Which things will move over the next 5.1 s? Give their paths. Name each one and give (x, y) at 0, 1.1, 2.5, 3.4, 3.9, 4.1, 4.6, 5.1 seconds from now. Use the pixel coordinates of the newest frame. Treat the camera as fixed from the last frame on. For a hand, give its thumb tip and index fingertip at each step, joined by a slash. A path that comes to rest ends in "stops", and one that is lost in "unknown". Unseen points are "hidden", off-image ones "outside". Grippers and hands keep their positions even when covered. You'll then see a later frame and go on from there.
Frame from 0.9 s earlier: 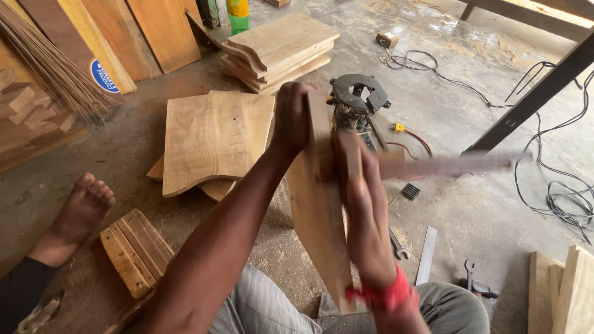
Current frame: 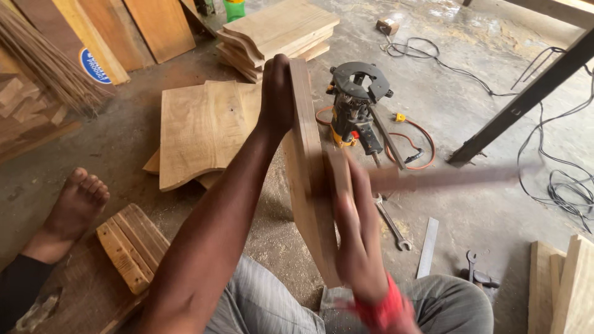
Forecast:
shaped wooden board: (308, 172) (306, 165) (318, 165) (305, 156) (306, 156) (295, 143) (307, 151) (284, 144)
wooden marking gauge: (408, 180) (412, 218) (416, 198) (395, 158) (406, 263) (400, 234) (395, 160) (397, 309)
left hand: (296, 69)/(290, 71) (294, 63)/(288, 71) (311, 65)/(307, 69) (297, 56)/(291, 62) (310, 63)/(304, 63) (295, 52)/(287, 56) (296, 51)/(295, 57) (243, 44)/(264, 63)
right hand: (349, 206)/(344, 167) (353, 231)/(352, 185) (360, 225)/(358, 180) (344, 188)/(344, 145) (339, 278)/(346, 225) (343, 254)/(344, 209) (339, 188)/(334, 147) (353, 323)/(347, 286)

